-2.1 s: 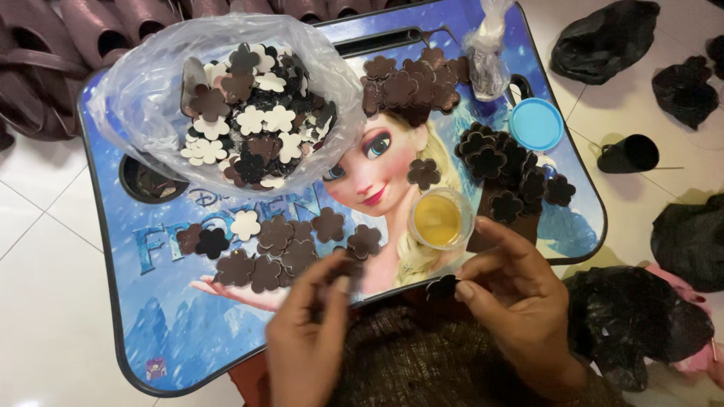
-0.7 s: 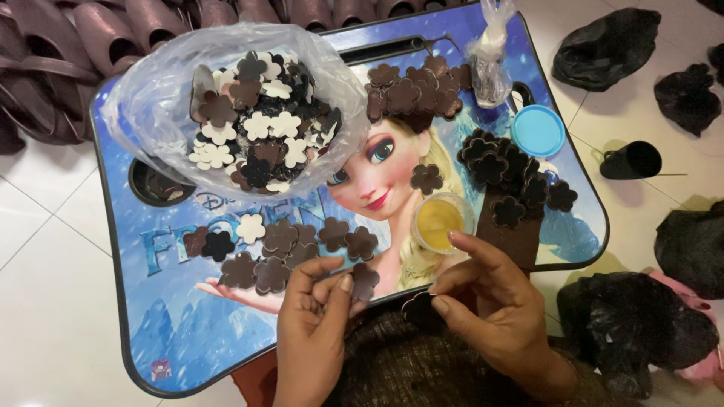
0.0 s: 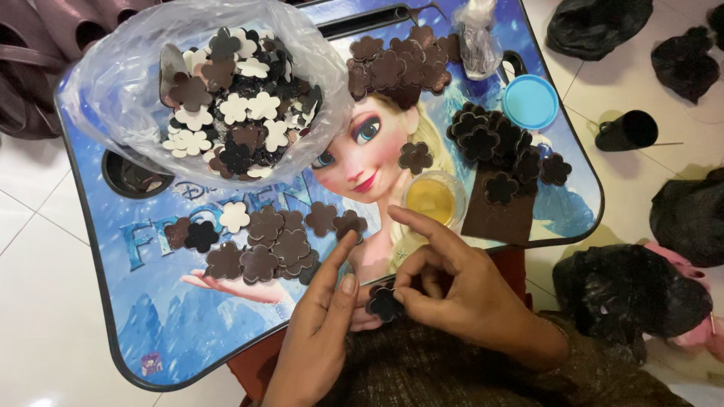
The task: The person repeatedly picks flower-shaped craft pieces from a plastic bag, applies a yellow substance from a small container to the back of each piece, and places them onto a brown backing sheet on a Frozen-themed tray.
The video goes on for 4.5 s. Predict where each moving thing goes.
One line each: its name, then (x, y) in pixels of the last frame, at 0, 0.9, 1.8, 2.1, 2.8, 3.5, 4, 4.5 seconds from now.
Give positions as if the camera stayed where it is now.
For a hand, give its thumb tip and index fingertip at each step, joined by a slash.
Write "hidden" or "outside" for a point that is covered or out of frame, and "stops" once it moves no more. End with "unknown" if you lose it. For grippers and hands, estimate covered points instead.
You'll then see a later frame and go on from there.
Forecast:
black flower cutout: (384, 302) (377, 295) (385, 288) (382, 287) (388, 285) (462, 247) (554, 165) hidden
brown flower cutout: (380, 300) (378, 296) (385, 290) (382, 289) (388, 289) (462, 249) (554, 167) hidden
left hand: (351, 277)/(352, 239) (370, 298)/(330, 233) (372, 302)/(307, 231) (370, 302)/(309, 230) (376, 293)/(319, 234) (318, 272)/(303, 245) (216, 274)/(188, 255) (202, 280)/(196, 280)
right hand: (399, 301)/(392, 213) (405, 294)/(411, 205) (405, 285)/(410, 208) (405, 288)/(407, 211) (398, 294)/(399, 217) (474, 258)/(513, 177) (551, 167)/(637, 119) (503, 195)/(568, 143)

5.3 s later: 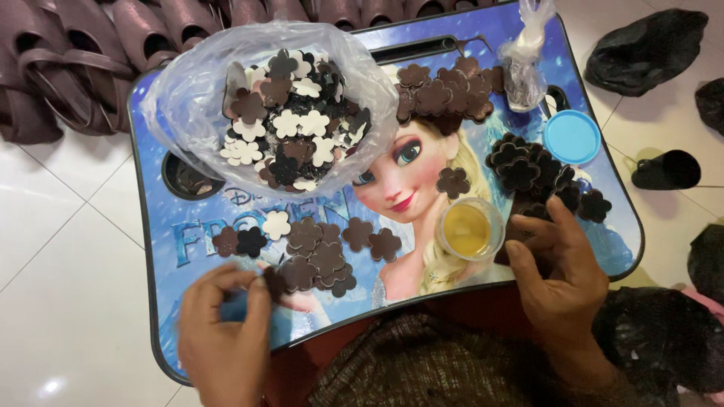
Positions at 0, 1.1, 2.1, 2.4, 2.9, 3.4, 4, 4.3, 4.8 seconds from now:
brown flower cutout with gray back: hidden hidden hidden hidden hidden hidden (361, 268) (400, 286) (330, 267)
brown flower cutout with gray back: (275, 282) (258, 251) stops
left hand: (257, 281)/(239, 274) (258, 260)/(238, 237) (309, 258)/(303, 244) (344, 250)/(332, 238) (338, 245)/(330, 239) (337, 245)/(331, 240) (337, 276)/(339, 273) (374, 286)/(378, 283) (346, 277)/(340, 275)
right hand: (513, 245)/(554, 200) (517, 245)/(560, 212) (510, 244)/(558, 211) (465, 270)/(483, 227) (441, 273)/(465, 226) (469, 294)/(484, 242) (458, 309)/(481, 265) (464, 335)/(453, 305) (486, 297)/(479, 277)

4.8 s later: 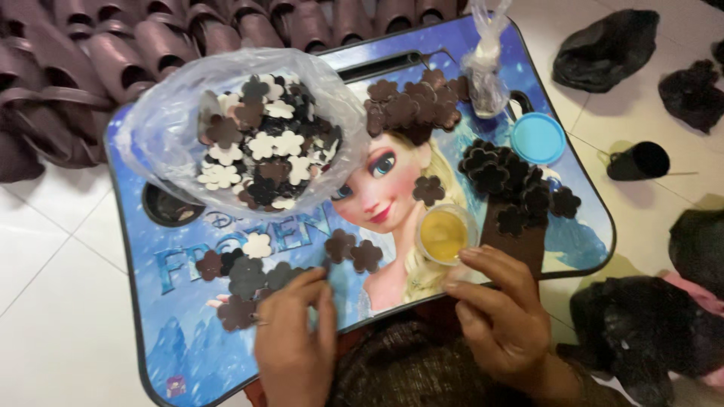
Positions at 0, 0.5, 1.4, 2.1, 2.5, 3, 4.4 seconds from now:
brown flower cutout with gray back: (313, 283) (373, 273) stops
left hand: (329, 291)/(322, 289) (358, 265)/(347, 252) (313, 123)/(296, 98) (250, 144)/(233, 147) (231, 147)/(225, 115) (239, 193)/(238, 184) (380, 320)/(351, 264)
right hand: (465, 300)/(456, 281) (483, 258)/(493, 236) (477, 257)/(502, 230) (475, 260)/(500, 234) (475, 259)/(499, 232) (472, 260)/(496, 233) (428, 331)/(408, 315)

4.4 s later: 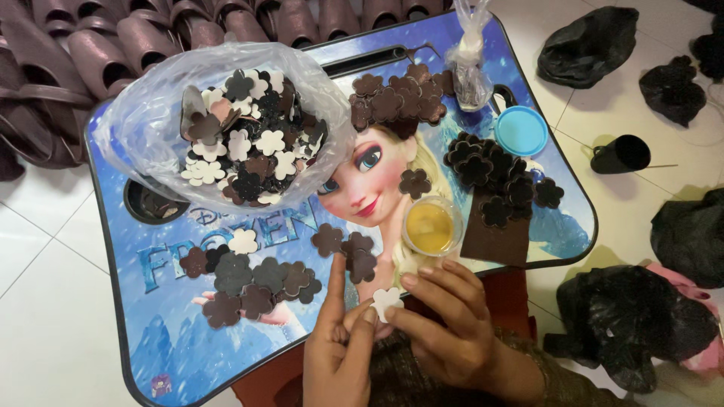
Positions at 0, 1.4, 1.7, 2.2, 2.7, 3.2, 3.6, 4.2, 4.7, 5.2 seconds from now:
brown flower cutout with gray back: (361, 267) (361, 267) (362, 263) (377, 305) (377, 319) (377, 320) (379, 321) (380, 320) (381, 315) (382, 309)
black flower cutout with white back: (387, 303) (413, 317) (438, 286) (417, 310) (390, 321) (380, 320) (380, 320) (380, 317) (381, 313) (382, 307)
left hand: (368, 313)/(339, 258) (350, 297)/(337, 274) (361, 268)/(346, 258) (361, 302)/(354, 293) (350, 317)/(349, 273) (350, 314)/(347, 273) (364, 320)/(343, 273) (369, 322)/(337, 269) (373, 317)/(333, 268) (375, 317)/(330, 267)
right hand: (415, 322)/(395, 307) (433, 325)/(456, 283) (458, 296)/(497, 239) (437, 309)/(443, 239) (407, 320)/(400, 243) (396, 318)/(396, 241) (392, 318)/(394, 240) (399, 324)/(403, 245) stops

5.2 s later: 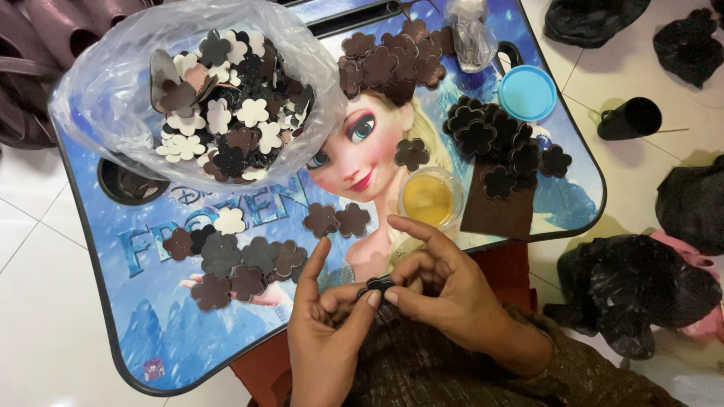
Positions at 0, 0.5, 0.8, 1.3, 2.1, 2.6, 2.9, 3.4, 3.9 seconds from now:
brown flower cutout with gray back: (379, 287) (379, 293) (381, 288) (384, 294) (406, 305) (503, 212) hidden hidden hidden
black flower cutout with white back: (379, 285) (379, 290) (381, 286) (384, 291) (407, 302) (504, 210) hidden hidden hidden
left hand: (372, 295)/(324, 245) (357, 287)/(325, 245) (367, 295)/(325, 248) (377, 302)/(328, 246) (402, 320)/(360, 257) (280, 271)/(280, 260) (304, 238)/(292, 217) (278, 226)/(272, 209) (242, 175)/(216, 144)
right hand: (392, 300)/(394, 221) (395, 299)/(396, 219) (394, 299)/(395, 220) (392, 306)/(394, 227) (423, 309)/(416, 240) (513, 211)/(556, 145) (501, 187)/(571, 131) (500, 192)/(564, 153) (495, 193)/(561, 158)

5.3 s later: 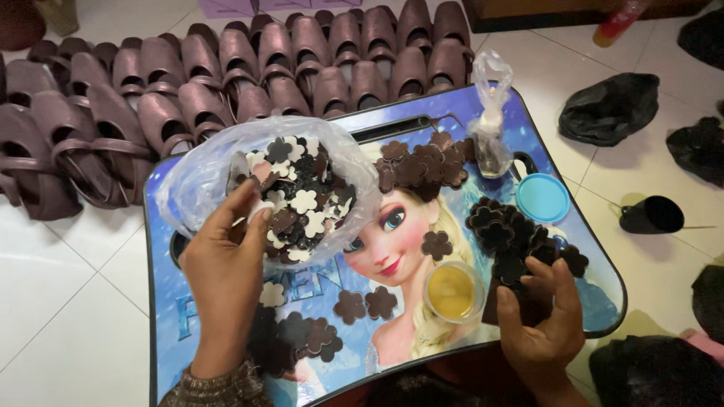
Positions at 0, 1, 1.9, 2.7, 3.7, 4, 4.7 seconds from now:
black flower cutout with white back: (261, 211) (276, 201) (342, 333) (374, 344) (392, 357) (401, 366) (372, 344)
left hand: (265, 209)/(246, 182) (266, 206)/(264, 202) (335, 334)/(331, 307) (364, 352)/(356, 322) (371, 363)/(357, 324) (382, 372)/(366, 329) (371, 372)/(315, 337)
right hand: (504, 289)/(563, 263) (501, 293)/(555, 266) (431, 345)/(448, 289) (455, 375)/(469, 317) outside/(438, 386) (441, 399)/(421, 378) (452, 384)/(440, 363)

